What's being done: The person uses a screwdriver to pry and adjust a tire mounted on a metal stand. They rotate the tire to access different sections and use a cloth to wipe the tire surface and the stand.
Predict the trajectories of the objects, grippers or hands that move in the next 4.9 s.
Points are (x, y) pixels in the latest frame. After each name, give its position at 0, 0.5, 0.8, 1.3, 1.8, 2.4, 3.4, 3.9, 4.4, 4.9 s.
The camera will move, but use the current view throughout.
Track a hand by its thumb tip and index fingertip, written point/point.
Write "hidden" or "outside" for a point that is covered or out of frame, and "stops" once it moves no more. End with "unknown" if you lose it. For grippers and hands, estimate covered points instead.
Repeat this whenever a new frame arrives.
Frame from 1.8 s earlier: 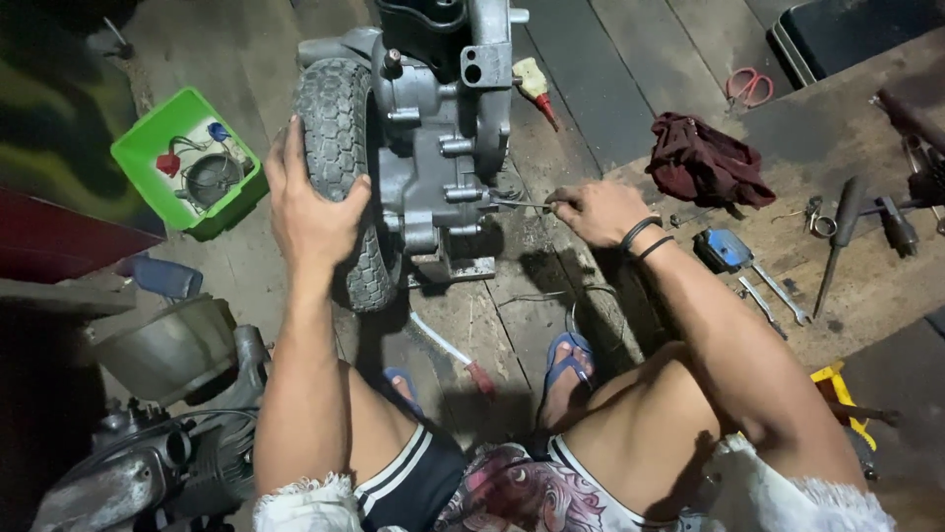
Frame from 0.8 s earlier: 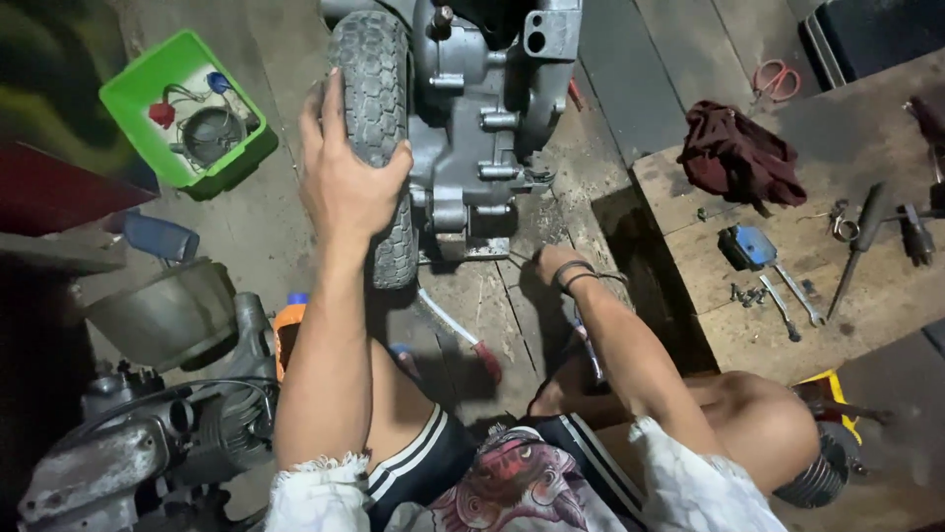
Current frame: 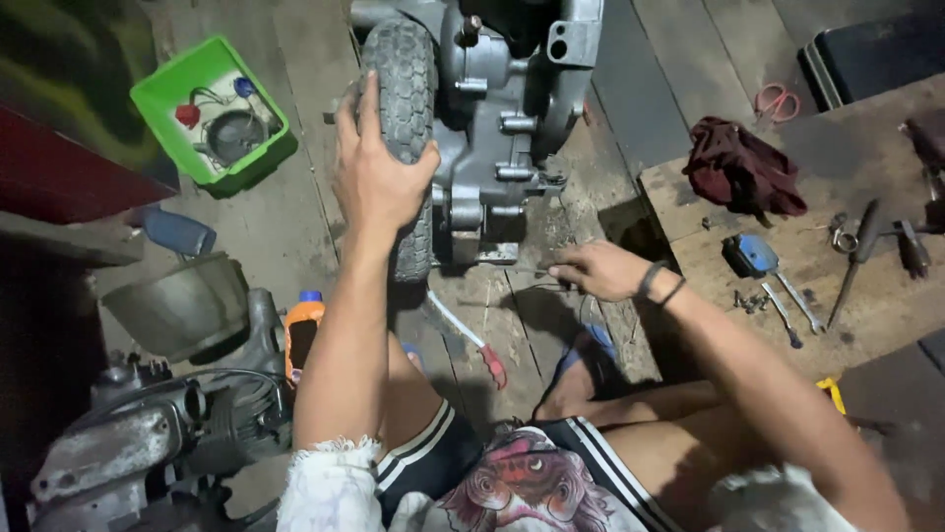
amber-handled screwdriver: (561, 272) (661, 197) (650, 153) (575, 179) (625, 178) (645, 200) (583, 186) (578, 184) stops
right hand: (556, 271)/(561, 273) (668, 208)/(667, 189) (640, 152)/(642, 161) (559, 203)/(562, 201) (606, 183)/(609, 187) (627, 207)/(631, 201) (559, 199)/(572, 185) (557, 192)/(580, 196) stops

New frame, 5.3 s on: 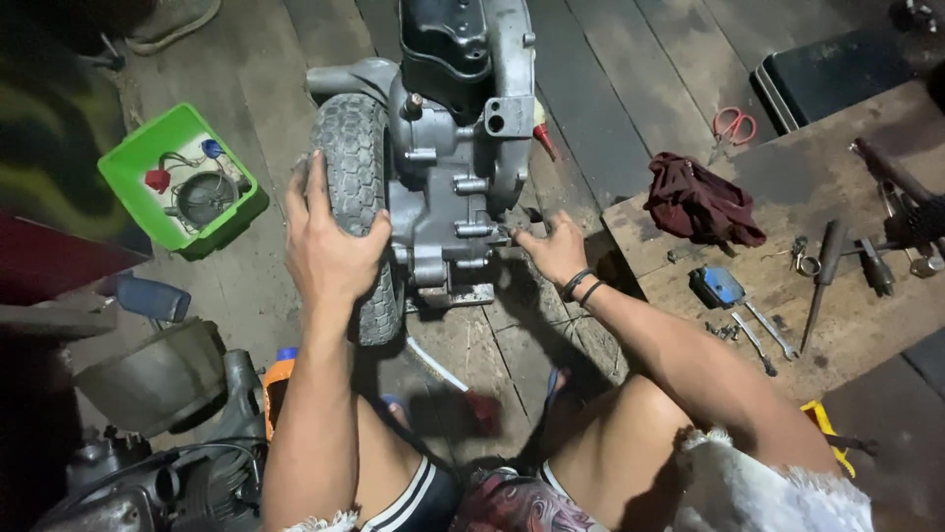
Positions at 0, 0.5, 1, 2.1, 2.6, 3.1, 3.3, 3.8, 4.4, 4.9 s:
grey scooter engine with tire: (434, 166) (435, 163) (439, 165) (437, 169) (437, 169) (437, 169) (437, 169) (437, 169) (459, 150) (482, 119)
amber-handled screwdriver: (537, 225) (558, 209) (576, 235) (580, 272) (577, 281) (604, 244) (610, 240) (588, 231) hidden hidden
left hand: (387, 219)/(318, 151) (385, 217)/(317, 147) (382, 215)/(313, 148) (511, 283)/(522, 276) (510, 297)/(509, 286) (465, 304)/(460, 297) (460, 303)/(453, 296) (419, 264)/(430, 238) (395, 233)/(387, 187) (395, 227)/(389, 178)
right hand: (516, 235)/(538, 229) (539, 211)/(545, 216) (580, 245)/(573, 233) (572, 275)/(569, 274) (574, 285)/(570, 288) (596, 254)/(592, 235) (603, 235)/(604, 223) (579, 235)/(579, 221) (496, 252)/(495, 246) (479, 251)/(491, 228)

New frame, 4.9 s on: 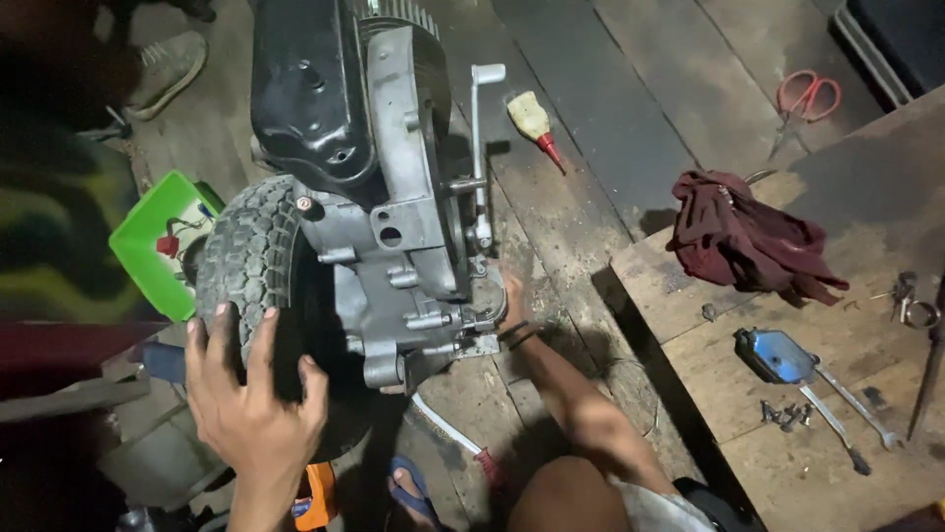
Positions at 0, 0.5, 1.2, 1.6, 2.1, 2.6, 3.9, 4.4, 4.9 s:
grey scooter engine with tire: (354, 236) (350, 236) (349, 240) (350, 239) (319, 267) (353, 262) stops
amber-handled screwdriver: hidden hidden hidden hidden hidden (454, 357) (580, 390) (582, 378) (580, 375)
left hand: (303, 362)/(274, 311) (296, 365)/(267, 312) (294, 365)/(265, 313) (296, 368)/(266, 315) (252, 363)/(221, 311) (211, 434)/(178, 413) (432, 462)/(438, 445) (457, 412)/(447, 403) (450, 428)/(443, 410)
right hand: (482, 295)/(492, 267) (487, 295)/(471, 275) (471, 274)/(472, 259) (476, 276)/(480, 248) (477, 301)/(473, 289) (442, 362)/(450, 349) (565, 403)/(578, 382) (573, 390)/(583, 368) (571, 390)/(578, 366)

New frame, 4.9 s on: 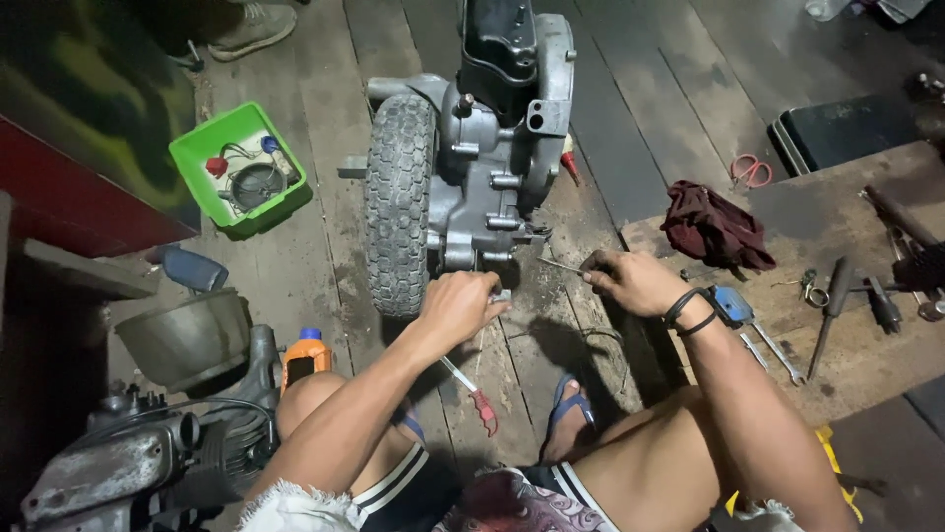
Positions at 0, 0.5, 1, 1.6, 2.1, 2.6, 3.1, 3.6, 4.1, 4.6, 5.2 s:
amber-handled screwdriver: (596, 275) (594, 262) (596, 272) (591, 277) (575, 286) (565, 306) (616, 288) (743, 260) (890, 195) (597, 251) (528, 251)
maroon cloth rag: (715, 229) (715, 229) (715, 229) (715, 229) (715, 229) (715, 229) (715, 229) (705, 230) (783, 137) (528, 262) (472, 249)
left hand: (495, 306)/(490, 295) (495, 308)/(494, 301) (495, 304)/(497, 299) (500, 304)/(501, 293) (515, 291)/(514, 254) (528, 299)/(532, 292) (514, 285)/(519, 279) (521, 306)/(523, 297) (528, 294)/(518, 272) (496, 268)/(491, 283) (481, 258)/(467, 227)
right hand: (592, 279)/(593, 275) (580, 272)/(591, 267) (580, 284)/(590, 276) (569, 290)/(586, 288) (556, 294)/(573, 311) (550, 316)/(578, 337) (609, 295)/(612, 297) (733, 247)/(753, 244) (842, 176)/(845, 157) (562, 242)/(561, 232) (527, 250)/(510, 247)

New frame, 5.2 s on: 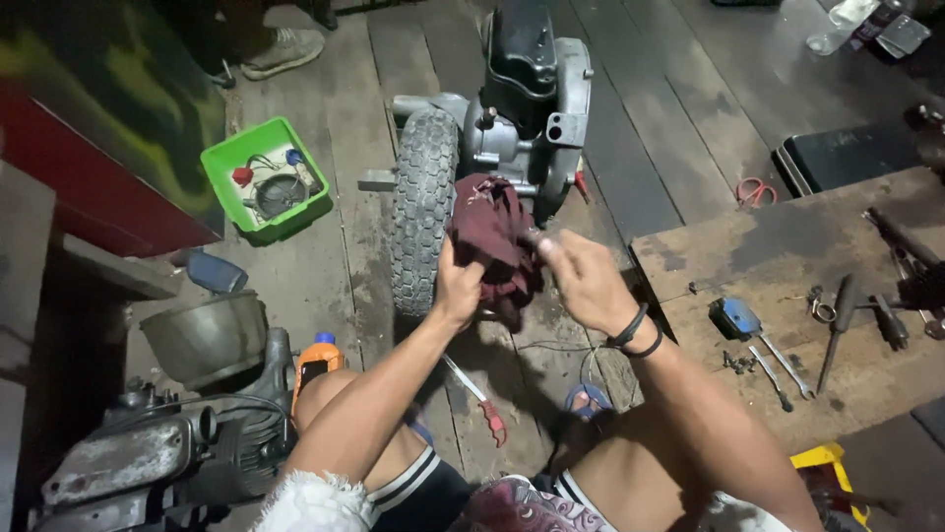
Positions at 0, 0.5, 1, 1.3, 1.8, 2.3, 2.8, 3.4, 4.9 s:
amber-handled screwdriver: (546, 248) (536, 257) (553, 258) (555, 258) (591, 261) (548, 256) (571, 255) (540, 253) (616, 298)
maroon cloth rag: (495, 244) (492, 250) (505, 252) (505, 250) (452, 246) (504, 244) (444, 236) (486, 233) (543, 245)
left hand: (500, 258)/(487, 229) (506, 252)/(501, 236) (510, 255)/(506, 243) (506, 255)/(500, 244) (433, 241)/(428, 224) (517, 255)/(503, 237) (427, 209)/(411, 199) (477, 231)/(462, 218) (540, 251)/(536, 246)
right hand: (546, 246)/(529, 246) (520, 275)/(526, 270) (540, 270)/(545, 267) (547, 273)/(555, 271) (591, 258)/(591, 267) (544, 262)/(536, 260) (572, 254)/(572, 266) (532, 263)/(527, 255) (556, 271)/(561, 272)

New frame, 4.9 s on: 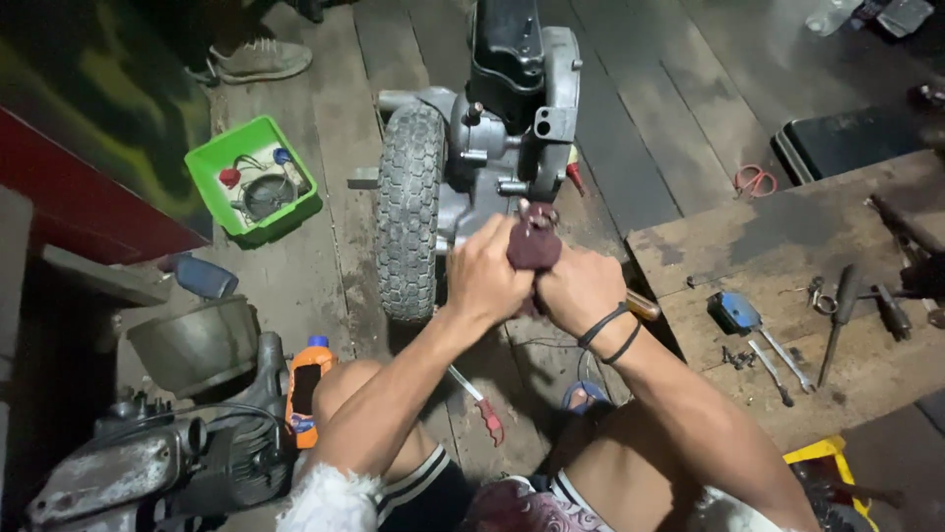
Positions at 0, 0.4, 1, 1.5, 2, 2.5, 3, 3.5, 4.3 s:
grey scooter engine with tire: (480, 167) (480, 167) (480, 167) (480, 167) (480, 167) (480, 167) (480, 167) (467, 147) (469, 143)
amber-handled screwdriver: (613, 293) (618, 287) (619, 302) (620, 299) (545, 273) (568, 273) (593, 221) (585, 179) (573, 197)
maroon cloth rag: (534, 244) (551, 260) (503, 223) (511, 245) (498, 259) (480, 253) (462, 250) (398, 227) (407, 224)
left hand: (532, 247)/(529, 242) (546, 259)/(542, 243) (501, 216)/(495, 209) (503, 233)/(494, 223) (502, 237)/(499, 221) (490, 232)/(487, 226) (466, 219)/(467, 221) (394, 190)/(381, 207) (403, 192)/(385, 209)
right hand: (549, 267)/(555, 266) (553, 267)/(551, 253) (569, 286)/(549, 240) (584, 304)/(563, 270) (538, 284)/(524, 262) (573, 279)/(557, 272) (580, 217)/(576, 202) (564, 171)/(578, 186) (558, 182)/(570, 193)

